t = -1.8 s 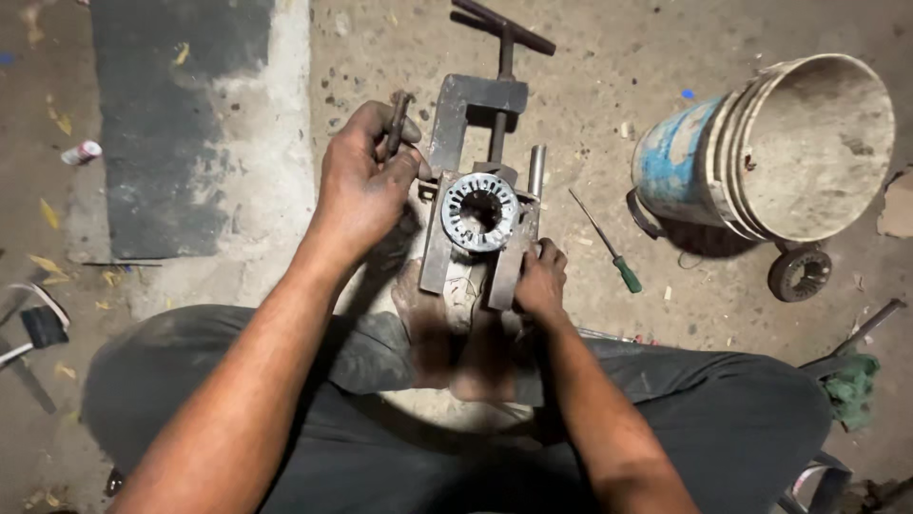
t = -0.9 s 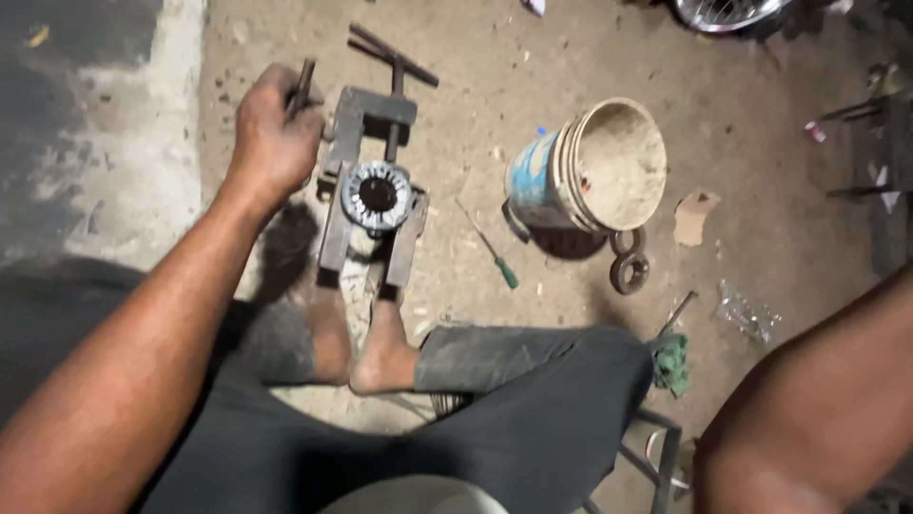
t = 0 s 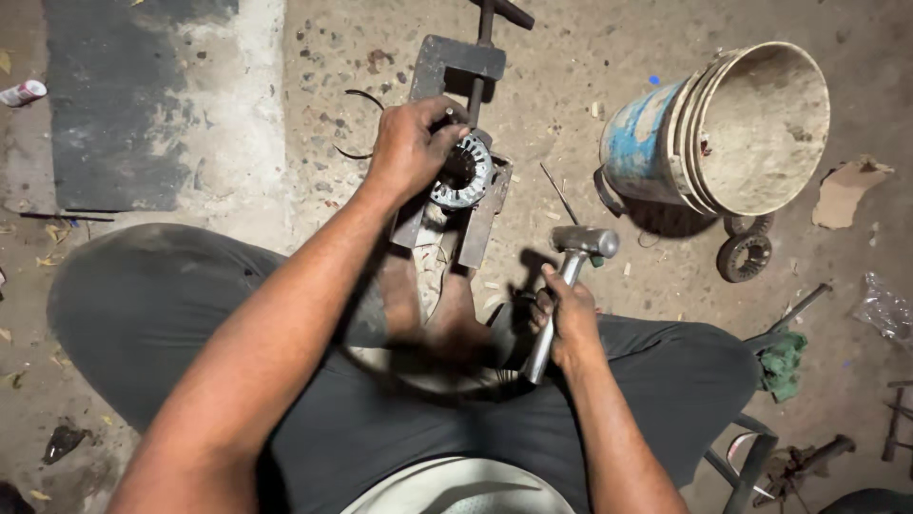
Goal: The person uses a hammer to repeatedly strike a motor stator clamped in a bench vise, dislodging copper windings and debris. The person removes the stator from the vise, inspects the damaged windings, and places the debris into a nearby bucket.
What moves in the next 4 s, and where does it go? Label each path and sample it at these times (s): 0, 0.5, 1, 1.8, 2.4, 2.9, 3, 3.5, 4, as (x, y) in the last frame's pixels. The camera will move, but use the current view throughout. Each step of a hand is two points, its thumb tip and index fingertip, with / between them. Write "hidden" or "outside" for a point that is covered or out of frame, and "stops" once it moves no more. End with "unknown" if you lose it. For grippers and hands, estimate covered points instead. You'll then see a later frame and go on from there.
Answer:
steel hammer: (568, 278) (561, 279) (548, 275) (547, 278) (546, 276) (541, 279) (541, 278) (542, 275) (572, 243)
thin metal punch: (442, 121) (453, 122) (460, 132) (473, 149) (497, 116) (491, 137) (491, 140) (491, 139) (489, 154)
left hand: (462, 132)/(457, 120) (470, 134)/(465, 115) (469, 133)/(463, 118) (481, 159)/(474, 146) (503, 134)/(496, 123) (498, 149)/(489, 137) (498, 154)/(494, 136) (496, 155)/(492, 137) (495, 164)/(491, 149)
right hand: (547, 266)/(553, 285) (541, 269)/(546, 286) (523, 273)/(527, 287) (528, 273)/(531, 290) (528, 272)/(529, 286) (523, 274)/(528, 291) (523, 273)/(528, 291) (525, 274)/(528, 290) (558, 247)/(551, 255)

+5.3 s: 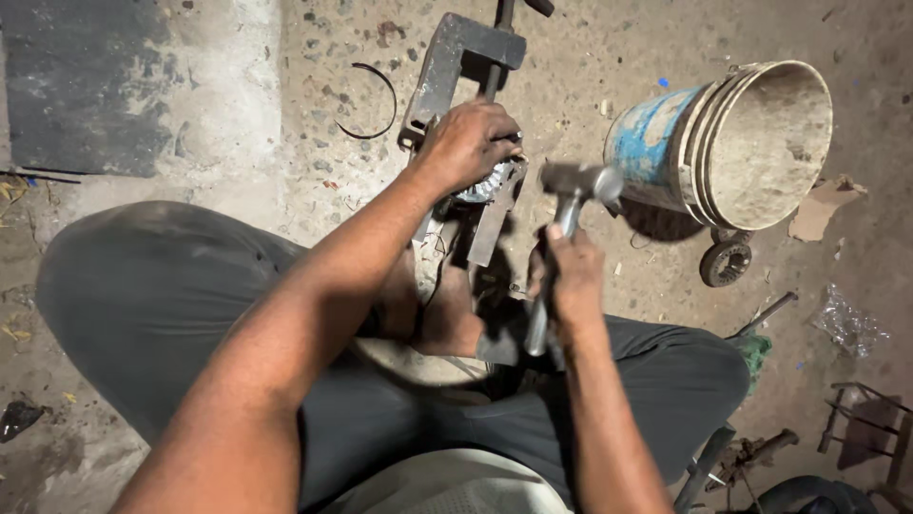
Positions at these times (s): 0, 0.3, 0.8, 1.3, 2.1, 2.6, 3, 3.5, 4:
steel hammer: (566, 223) (559, 166) (568, 231) (556, 280) (552, 277) (597, 232) (574, 273) (556, 282) (566, 231)
thin metal punch: (512, 140) (521, 122) (538, 87) (514, 134) (507, 135) (521, 160) (509, 130) (515, 153) (525, 169)
left hand: (518, 150)/(514, 134) (515, 150)/(513, 134) (545, 109)/(543, 95) (524, 150)/(513, 138) (518, 155)/(505, 146) (522, 174)/(522, 156) (519, 154)/(514, 144) (523, 174)/(516, 158) (517, 186)/(532, 168)
right hand: (555, 224)/(543, 237) (545, 171)/(536, 185) (558, 232)/(548, 250) (551, 276)/(541, 290) (545, 274)/(537, 290) (579, 237)/(568, 248) (562, 275)/(553, 292) (548, 279)/(537, 292) (553, 237)/(546, 256)

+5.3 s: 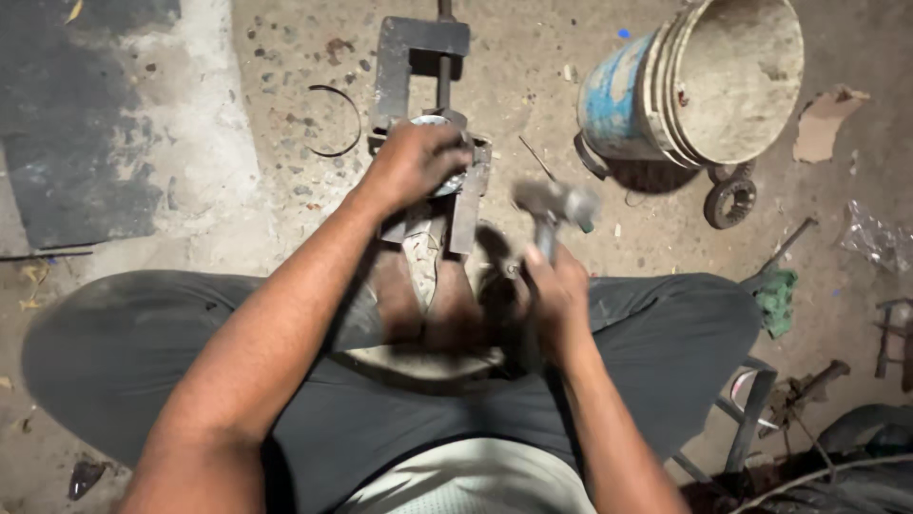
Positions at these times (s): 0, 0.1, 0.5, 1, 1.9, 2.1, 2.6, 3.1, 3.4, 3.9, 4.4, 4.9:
steel hammer: (544, 246) (556, 273) (542, 268) (571, 240) (539, 269) (554, 261) (549, 254) (536, 257) (517, 233) (550, 248) (562, 245) (554, 251)
thin metal punch: (461, 140) (451, 115) (459, 149) (480, 177) (468, 157) (477, 180) (440, 117) (468, 165) (473, 172) (461, 138) (476, 172) (460, 127)
left hand: (473, 159)/(472, 140) (467, 140)/(463, 124) (466, 168)/(465, 155) (473, 189)/(482, 171) (474, 174)/(476, 153) (469, 188)/(483, 168) (456, 143)/(454, 134) (468, 182)/(471, 159) (470, 186)/(476, 169) (470, 152)/(466, 133) (470, 186)/(478, 165) (468, 143)/(465, 132)
right hand: (531, 247)/(526, 268) (547, 275)/(541, 292) (536, 272)/(529, 288) (552, 238)/(545, 250) (529, 271)/(524, 287) (541, 266)/(537, 278) (539, 261)/(529, 274) (527, 261)/(521, 278) (508, 244)/(500, 235) (545, 247)/(531, 267) (539, 248)/(533, 268) (545, 254)/(536, 274)

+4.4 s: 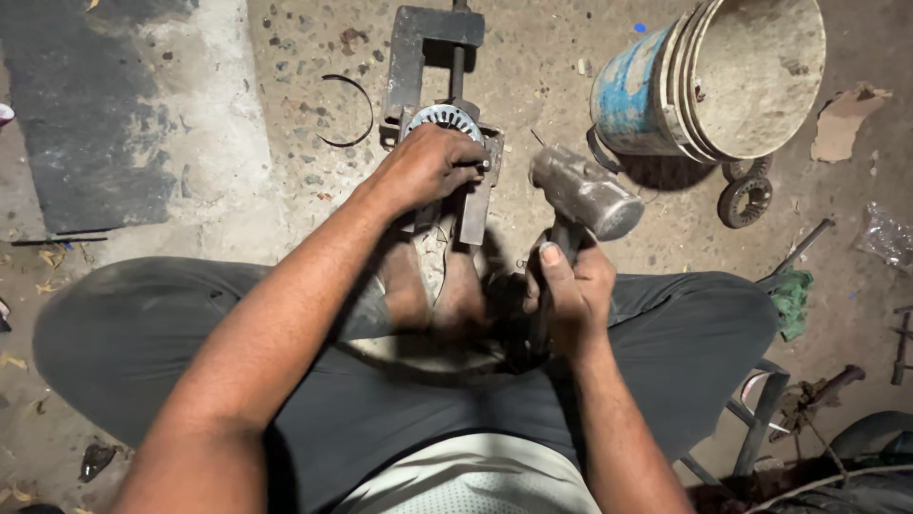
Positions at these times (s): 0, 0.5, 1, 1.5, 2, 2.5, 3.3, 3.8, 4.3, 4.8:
steel hammer: (566, 240) (558, 246) (556, 235) (521, 230) (550, 231) (523, 206) (548, 225) (534, 217) (549, 237) (540, 235)
thin metal punch: (481, 164) (466, 119) (477, 147) (477, 163) (470, 134) (481, 149) (478, 138) (473, 138) (464, 112) (455, 123)
left hand: (474, 179)/(483, 157) (474, 135)/(471, 124) (478, 164)/(479, 145) (477, 169)/(482, 146) (480, 151)/(476, 135) (479, 165)/(487, 146) (482, 151)/(472, 137) (478, 147)/(478, 130) (474, 133)/(468, 122) (471, 142)/(470, 121)
right hand: (543, 242)/(537, 262) (549, 248)/(540, 269) (541, 243)/(535, 260) (508, 229)/(505, 248) (539, 233)/(529, 255) (518, 209)/(517, 223) (537, 227)/(530, 247) (523, 220)/(519, 243) (542, 239)/(533, 262) (533, 236)/(525, 257)

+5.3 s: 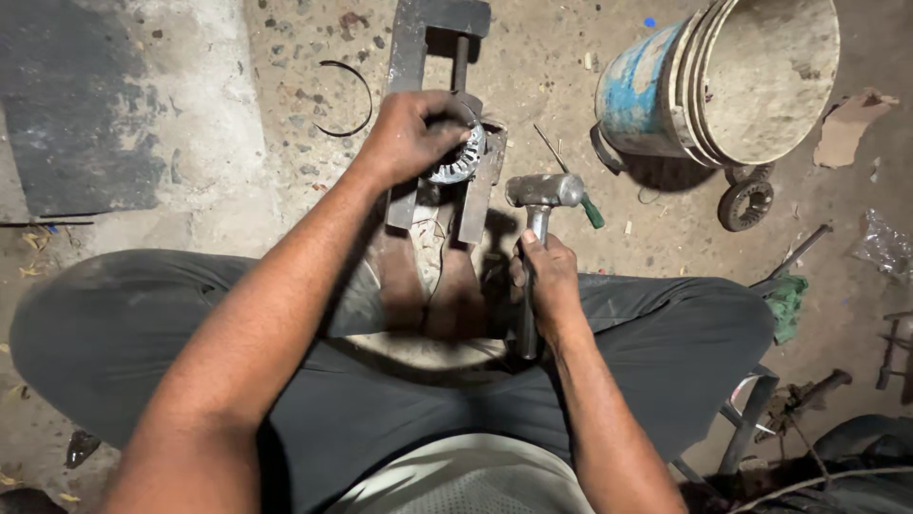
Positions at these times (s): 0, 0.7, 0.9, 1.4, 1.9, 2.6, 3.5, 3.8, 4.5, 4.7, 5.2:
steel hammer: (536, 230) (525, 223) (530, 198) (508, 165) (510, 161) (551, 218) (521, 241) (520, 240) (528, 233) (572, 195) (545, 236)
thin metal punch: (454, 120) hidden hidden hidden hidden hidden (447, 103) (443, 110) (475, 126) (487, 133) (490, 146)
left hand: (464, 134)/(465, 119) (450, 147)/(445, 140) (448, 147)/(445, 143) (449, 139)/(446, 138) (449, 145)/(449, 142) (453, 140)/(451, 127) (467, 116)/(460, 104) (462, 123)/(459, 114) (482, 142)/(472, 127) (484, 144)/(484, 125) (484, 155)/(492, 134)
right hand: (529, 232)/(522, 252) (515, 223)/(510, 243) (519, 203)/(515, 223) (494, 164)/(495, 185) (493, 162)/(495, 181) (543, 219)/(538, 242) (512, 247)/(503, 268) (512, 243)/(501, 264) (518, 235)/(514, 256) (558, 213)/(554, 225) (535, 241)/(527, 259)

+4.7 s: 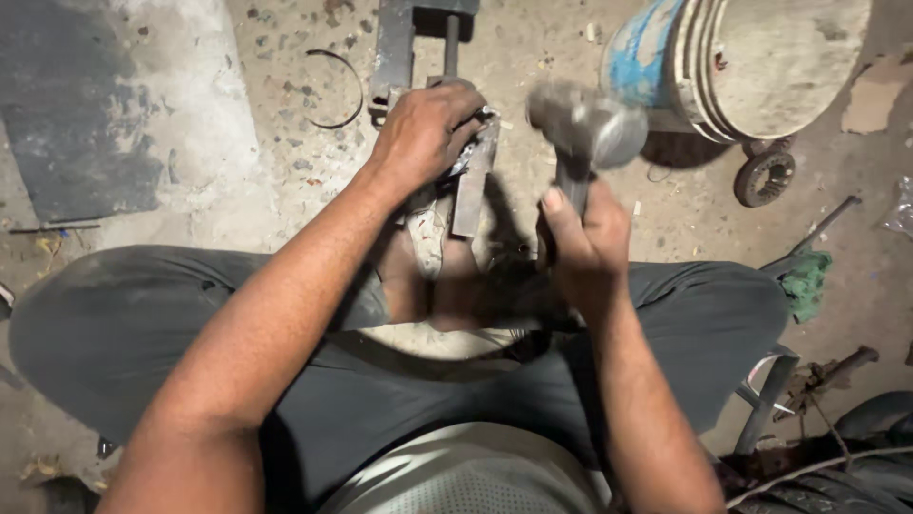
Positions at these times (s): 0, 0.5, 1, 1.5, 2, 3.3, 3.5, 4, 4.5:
steel hammer: (572, 178) (548, 222) (536, 219) (549, 172) (563, 205) (519, 160) (553, 162) (563, 243) (532, 223)
thin metal punch: (481, 114) (484, 128) (450, 99) (478, 125) (469, 108) (469, 120) (473, 114) (476, 65) (440, 78)
left hand: (478, 126)/(477, 106) (478, 138)/(486, 116) (462, 115)/(462, 99) (470, 136)/(477, 115) (475, 121)/(462, 109) (464, 125)/(469, 106) (463, 127)/(468, 108) (490, 81)/(482, 75) (456, 86)/(451, 77)
right hand: (556, 199)/(554, 212) (537, 227)/(530, 247) (528, 226)/(520, 249) (531, 187)/(532, 202) (550, 209)/(542, 231) (505, 169)/(511, 193) (527, 173)/(532, 197) (551, 245)/(546, 266) (522, 223)/(515, 244)

